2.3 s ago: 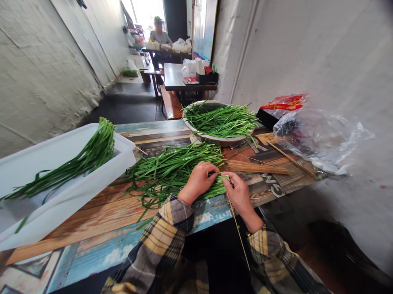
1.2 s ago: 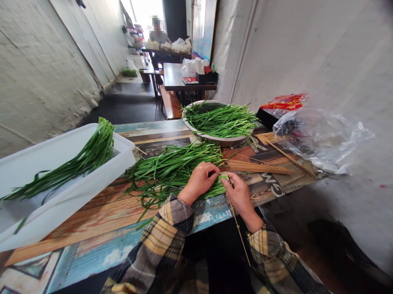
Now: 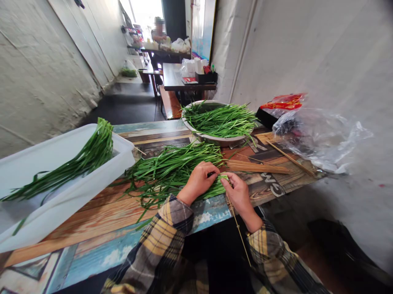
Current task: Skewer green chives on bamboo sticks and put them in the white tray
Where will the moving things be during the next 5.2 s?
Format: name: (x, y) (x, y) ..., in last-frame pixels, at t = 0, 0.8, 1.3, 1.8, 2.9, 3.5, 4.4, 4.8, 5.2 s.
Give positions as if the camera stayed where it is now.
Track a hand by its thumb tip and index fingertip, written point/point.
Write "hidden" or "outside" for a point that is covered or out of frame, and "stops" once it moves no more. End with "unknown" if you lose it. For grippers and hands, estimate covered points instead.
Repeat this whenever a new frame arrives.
bunch of green chives: (184, 189) (184, 189) (184, 189) (184, 188) (207, 188) stops
left hand: (217, 174)/(220, 177) (216, 173)/(219, 177) (217, 174)/(219, 177) (216, 174)/(218, 178) (209, 173)/(209, 173) (213, 171)/(216, 169) (214, 173)/(217, 175) (214, 172)/(217, 174) (215, 170)/(217, 173)
right hand: (222, 179)/(221, 176) (222, 179)/(221, 173) (223, 179)/(222, 171) (223, 180)/(222, 174) (221, 180)/(221, 176) (222, 180)/(221, 175) (222, 179)/(222, 175) (222, 179)/(223, 176) (230, 175)/(227, 172)

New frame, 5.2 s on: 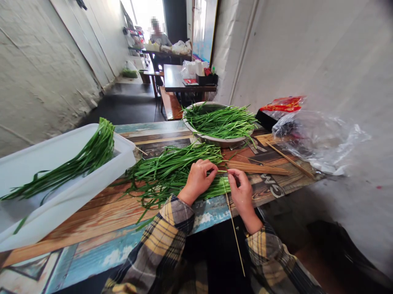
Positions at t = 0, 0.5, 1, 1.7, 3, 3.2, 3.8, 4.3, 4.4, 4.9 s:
left hand: (216, 170)/(217, 173) (218, 172)/(219, 174) (216, 170)/(217, 174) (215, 170)/(218, 171) (218, 174)/(221, 177) (217, 174)/(220, 176) (218, 174)/(220, 178) (218, 175)/(220, 179) (218, 176)/(220, 179) (221, 177)/(222, 178)
right hand: (231, 175)/(228, 172) (223, 173)/(220, 174) (241, 170)/(234, 177) (230, 183)/(230, 175) (223, 179)/(221, 176) (223, 179)/(221, 176) (223, 179)/(221, 177) (223, 179)/(225, 171) (223, 179)/(224, 173) (223, 178)/(223, 174)

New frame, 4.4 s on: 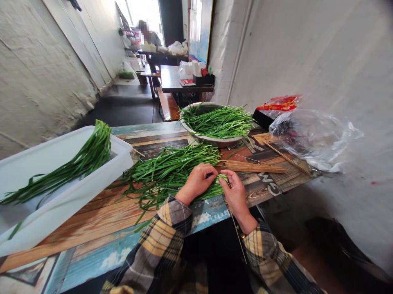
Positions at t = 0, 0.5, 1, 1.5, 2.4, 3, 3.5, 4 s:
bamboo skewer: (233, 218) (234, 218) (225, 174) (234, 147) (227, 154) (227, 157) stops
bunch of green chives: (209, 189) (209, 190) (202, 178) (203, 172) (197, 189) (199, 191) stops
left hand: (215, 176)/(217, 179) (218, 176)/(220, 178) (209, 162)/(207, 168) (210, 144)/(206, 150) (219, 157)/(215, 156) (214, 159)/(216, 162) (213, 162)/(216, 158) unknown
right hand: (221, 179)/(222, 172) (220, 178)/(220, 174) (224, 173)/(220, 165) (229, 151)/(223, 155) (221, 156)/(217, 158) (224, 159)/(218, 163) (226, 160)/(221, 164) (226, 163)/(222, 168)

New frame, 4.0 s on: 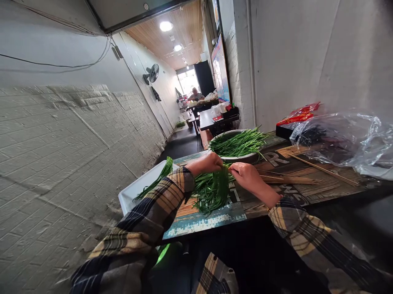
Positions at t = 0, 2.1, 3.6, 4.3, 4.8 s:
bamboo skewer: (229, 167) (232, 168) (237, 170) (237, 171) (240, 170)
right hand: (231, 170)/(230, 174) (233, 171)/(231, 174) (237, 173)/(236, 176) stops

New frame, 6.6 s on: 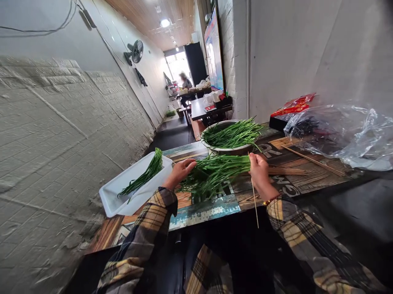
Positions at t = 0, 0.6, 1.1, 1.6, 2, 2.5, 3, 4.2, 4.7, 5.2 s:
bamboo skewer: (254, 193) (262, 182) (257, 184) (250, 185) (248, 190) (250, 192) (269, 199) (248, 211) (223, 206) (244, 206)
bunch of green chives: (219, 170) (225, 159) (221, 159) (218, 157) (215, 160) (216, 161) (223, 165) (220, 192) (203, 178) (219, 185)
left hand: (196, 163)/(196, 162) (206, 183)/(207, 186) (209, 183)/(214, 184) (229, 173)/(227, 169) (228, 168)/(227, 168) (225, 173)/(225, 175) (184, 150)/(186, 151) (222, 166)/(224, 167) (209, 144)/(210, 145) (222, 170)/(225, 169)
right hand: (251, 152)/(249, 160) (264, 141)/(262, 148) (256, 141)/(254, 146) (251, 141)/(248, 148) (246, 147)/(244, 152) (248, 147)/(247, 154) (265, 155)/(261, 157) (236, 174)/(233, 180) (219, 165)/(217, 173) (232, 171)/(228, 174)

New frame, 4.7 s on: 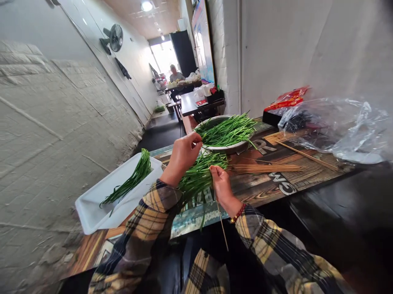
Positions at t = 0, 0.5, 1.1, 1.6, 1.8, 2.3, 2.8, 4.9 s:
bamboo skewer: (219, 212) (241, 209) (244, 216) (244, 216) (244, 216) (244, 216) (244, 216) hidden
bunch of green chives: (196, 183) (215, 189) (223, 194) stops
left hand: (201, 146)/(202, 146) (217, 172)/(220, 170) (213, 174)/(214, 162) (214, 173)/(215, 163) (213, 174)/(213, 162) (211, 173)/(212, 162) (213, 177)/(216, 167) (212, 178)/(214, 179)
right hand: (214, 168)/(211, 176) (227, 173)/(224, 175) (228, 172)/(225, 169) (218, 175)/(217, 174) (220, 171)/(220, 173) (236, 160)/(235, 161) (211, 148)/(211, 155) (172, 170)/(174, 158)

